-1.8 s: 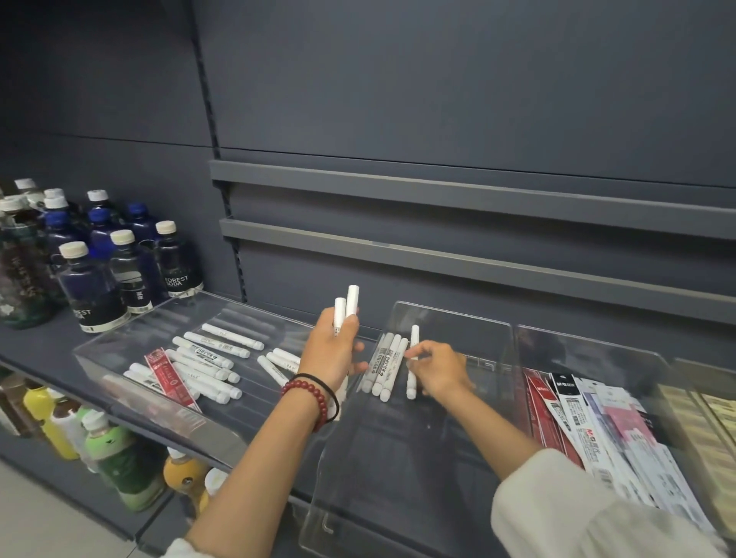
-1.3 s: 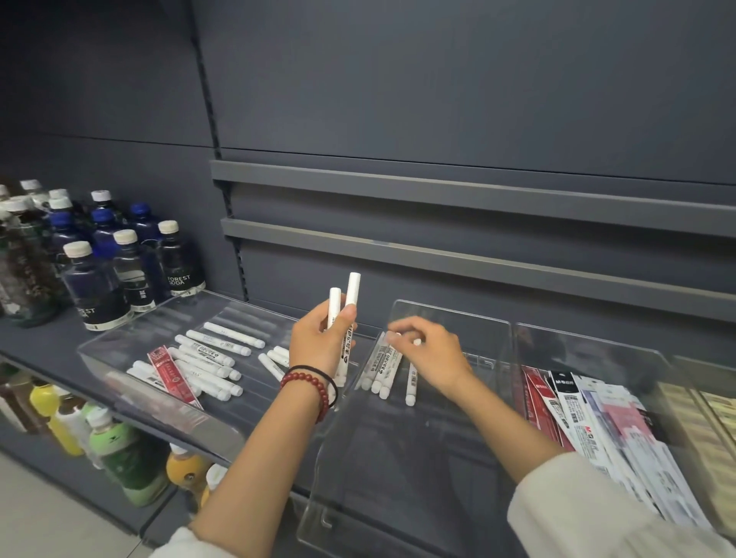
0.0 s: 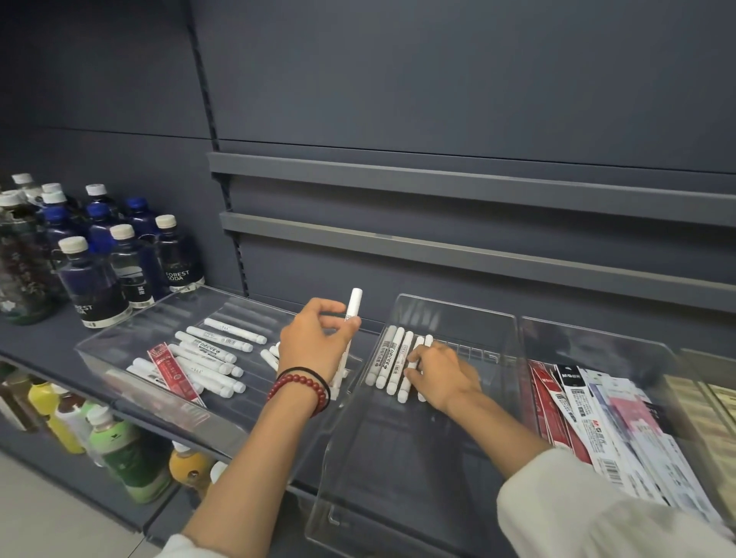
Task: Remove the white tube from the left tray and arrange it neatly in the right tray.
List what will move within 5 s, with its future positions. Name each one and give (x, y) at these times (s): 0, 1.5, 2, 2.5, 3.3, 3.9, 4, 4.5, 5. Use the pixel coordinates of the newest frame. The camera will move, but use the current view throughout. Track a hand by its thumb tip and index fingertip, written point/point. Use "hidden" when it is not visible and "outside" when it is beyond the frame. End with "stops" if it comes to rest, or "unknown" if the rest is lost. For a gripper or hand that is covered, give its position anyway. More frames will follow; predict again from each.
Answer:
white tube: (347, 339) (436, 367) stops
red refill packet: (175, 374) (175, 374) (175, 374) (175, 374) (163, 376) (152, 360) (148, 348) (228, 316) (517, 267)
red refill packet: hidden hidden hidden hidden hidden hidden hidden (184, 360) (458, 250)
left hand: (356, 312)/(343, 307) (320, 322)/(317, 319) (195, 302)/(194, 301) (73, 427)/(76, 414) (70, 458)/(78, 442) (73, 425)/(81, 413) (83, 409)/(92, 397) (159, 340)/(167, 338) (488, 270)/(478, 284)
right hand: (411, 362)/(407, 354) (403, 368)/(406, 354) (312, 315)/(314, 304) (144, 436)/(173, 369) (168, 416)/(162, 388) (136, 401)/(151, 382) (143, 386)/(161, 375) (242, 342)/(248, 350) (497, 284)/(488, 289)

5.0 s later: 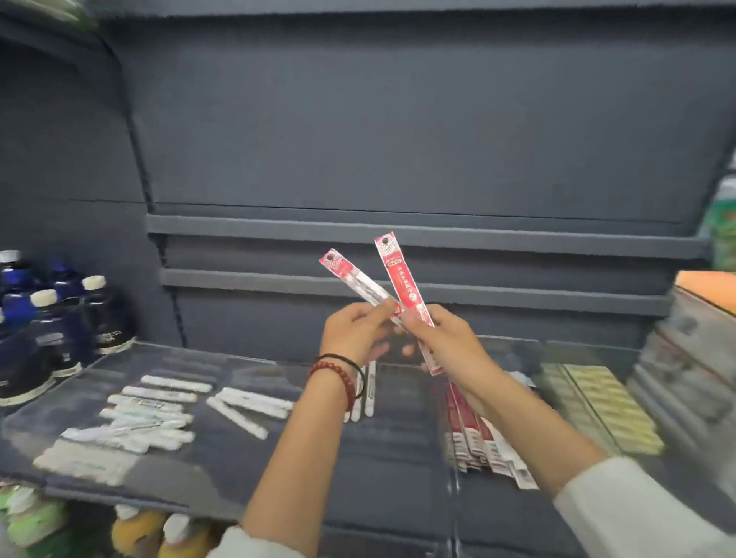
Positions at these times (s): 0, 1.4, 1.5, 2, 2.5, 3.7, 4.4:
red refill packet: (407, 297) (509, 385) (502, 388) (506, 408) (506, 408) hidden hidden
red refill packet: (368, 289) (454, 326) (460, 343) (467, 354) (475, 408) (472, 398) (472, 398)
left hand: (395, 300)/(390, 311) (468, 328)/(453, 330) (477, 338)/(451, 334) (471, 345)/(466, 343) (437, 348)/(429, 345) (261, 394)/(225, 394) (230, 407)/(217, 408)
right hand: (400, 310)/(396, 314) (490, 386)/(490, 377) (481, 394)/(483, 387) (475, 366)/(476, 354) (458, 411)/(454, 395) (294, 375)/(299, 367) (300, 367)/(304, 354)

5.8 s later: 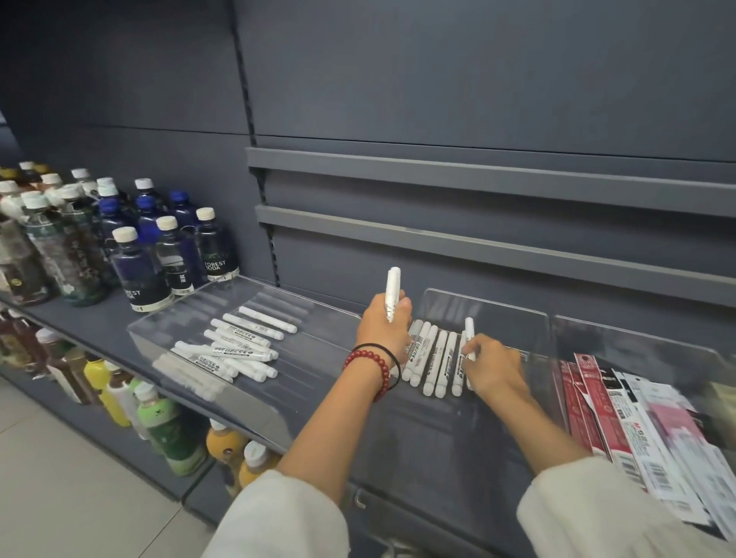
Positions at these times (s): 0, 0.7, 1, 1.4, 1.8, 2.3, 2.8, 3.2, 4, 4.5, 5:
white tube: (469, 349) (458, 365) stops
white tube: hidden (406, 293) (422, 295) (487, 348) (482, 373) (480, 380) stops
white tube: (391, 305) (392, 300) (396, 300) (400, 302) (429, 313) (420, 302) (456, 333) (485, 376) (486, 359) stops
left hand: (405, 292)/(408, 295) (407, 283)/(416, 291) (411, 282)/(423, 289) (408, 294)/(398, 302) (431, 306)/(428, 309) (424, 293)/(418, 293) (406, 313)/(407, 301) (374, 317)/(377, 305) (291, 309)/(265, 301) (258, 324)/(209, 326) (267, 331)/(195, 339)
right hand: (476, 359)/(462, 349) (421, 315)/(420, 311) (413, 319)/(418, 314) (483, 351)/(478, 344) (481, 379)/(479, 380) (406, 326)/(420, 305) (443, 326)/(446, 326) (485, 383)/(479, 371) (373, 306)/(375, 294) (328, 312)/(328, 297) (328, 316)/(329, 298)

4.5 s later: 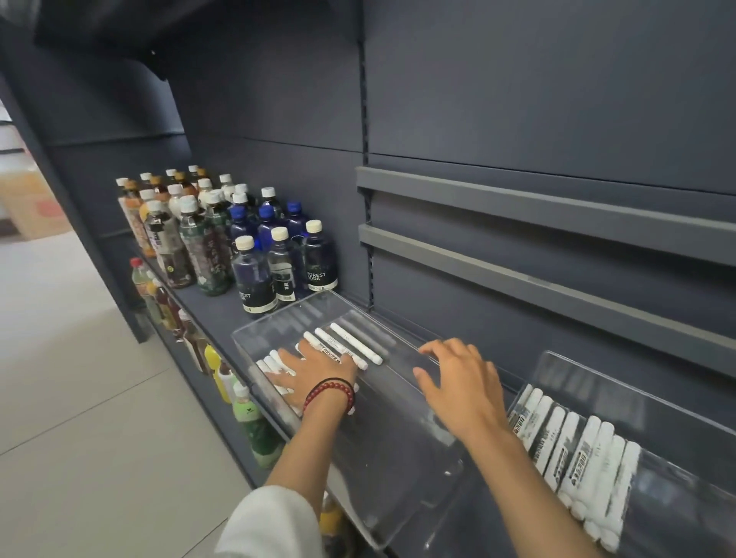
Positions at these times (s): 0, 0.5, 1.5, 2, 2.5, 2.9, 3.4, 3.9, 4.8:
white tube: hidden hidden hidden hidden (533, 445) (586, 473) (627, 474) (641, 514) outside
white tube: hidden hidden hidden hidden (495, 385) (553, 407) (556, 398) (558, 402) (568, 434)
white tube: hidden hidden hidden (337, 319) (461, 371) (512, 389) (520, 384) (523, 385) (493, 387)
left hand: (343, 352)/(299, 344) (352, 360)/(285, 354) (354, 381)/(297, 376) (374, 341)/(355, 346) (545, 415)/(524, 411) (593, 459)/(580, 435) (574, 443)/(559, 426) (573, 446)/(558, 429) (569, 449)/(552, 442)
right hand: (416, 360)/(419, 341) (415, 366)/(420, 343) (419, 364)/(427, 336) (442, 360)/(446, 342) (537, 468)/(541, 458) (568, 461)/(603, 430) (618, 458)/(605, 451) (631, 492)/(622, 473) (568, 453)/(556, 433)

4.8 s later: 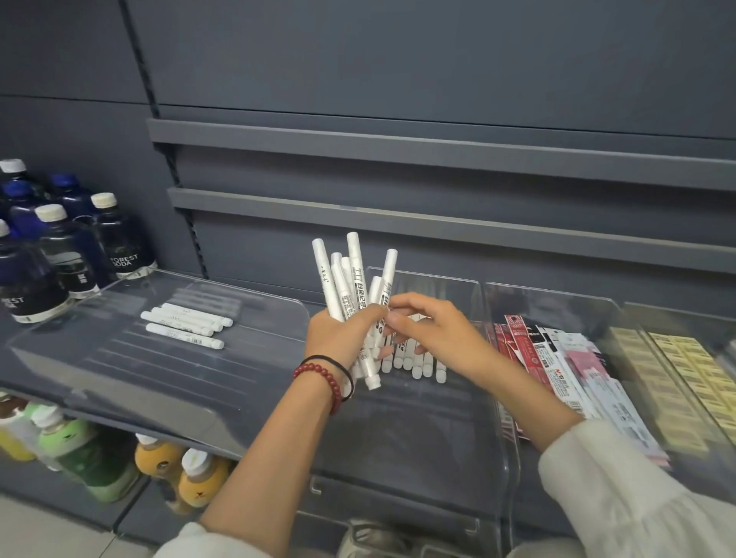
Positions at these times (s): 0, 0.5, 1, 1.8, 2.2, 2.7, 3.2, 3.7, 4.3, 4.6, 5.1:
white tube: (384, 297) (422, 280) (449, 346) (466, 360) stops
white tube: hidden (374, 328) (388, 336) (377, 324) (426, 321) (447, 338) (456, 360) stops
white tube: hidden hidden hidden (353, 280) (370, 288) (390, 290) (376, 295) (381, 336) (360, 419) (351, 407) (333, 414)
white tube: hidden hidden hidden hidden hidden hidden (369, 307) (343, 328) (294, 346) (303, 342) (325, 343)
white tube: hidden hidden hidden hidden hidden hidden (363, 348) (322, 375) (283, 374) (290, 371) (305, 376)
white tube: (330, 288) (322, 278) (347, 276) (322, 275) (340, 279) (359, 277) (340, 282) (316, 299) (260, 305) (265, 302) (276, 303)
left hand: (388, 310)/(378, 312) (377, 296)/(377, 305) (395, 302)/(398, 310) (378, 292)/(372, 295) (395, 300)/(386, 307) (408, 304)/(397, 306) (391, 304)/(383, 303) (364, 326)/(358, 325) (310, 320)/(306, 323) (315, 316)/(311, 318) (339, 325)/(332, 326)
right hand: (388, 312)/(379, 304) (417, 291)/(427, 277) (439, 331)/(437, 329) (383, 311)/(383, 291) (418, 310)/(417, 305) (441, 327)/(437, 311) (421, 297)/(416, 298) (382, 330)/(389, 321) (355, 408)/(353, 399) (350, 399)/(350, 388) (348, 346)/(345, 338)

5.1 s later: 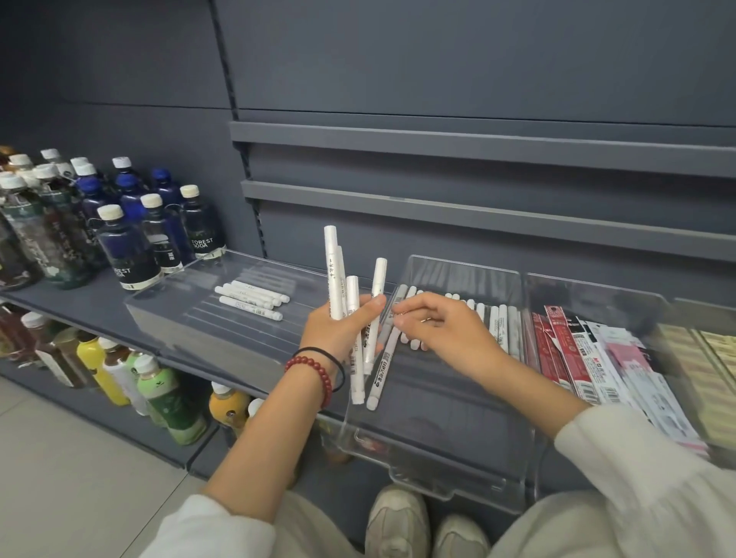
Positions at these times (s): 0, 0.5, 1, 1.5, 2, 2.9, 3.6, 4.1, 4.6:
white tube: (374, 313) (399, 322) (410, 385) (388, 371) (393, 375) stops
white tube: (355, 339) (358, 347) (348, 338) (359, 335) (385, 324) (419, 390) (401, 379) (377, 376) (377, 376)
white tube: (342, 290) (340, 291) (339, 291) (344, 290) (373, 283) (360, 284) (371, 288) (402, 297) (426, 314)
white tube: (333, 276) (356, 278) (348, 277) (355, 276) (362, 274) (348, 279) (358, 281) (384, 283) (382, 285)
left hand: (386, 298)/(380, 299) (396, 307)/(398, 308) (367, 282)/(361, 309) (367, 287)/(367, 302) (389, 286)/(397, 296) (364, 272)/(375, 288) (373, 279)/(384, 289) (402, 289)/(407, 293) (393, 287)/(400, 298)
right hand: (393, 316)/(390, 310) (397, 317)/(409, 306) (408, 376)/(407, 366) (386, 368)/(389, 342) (384, 320)/(396, 307) (410, 378)/(416, 367) (395, 356)/(406, 356) (410, 290)/(408, 290) (427, 298)/(437, 289)

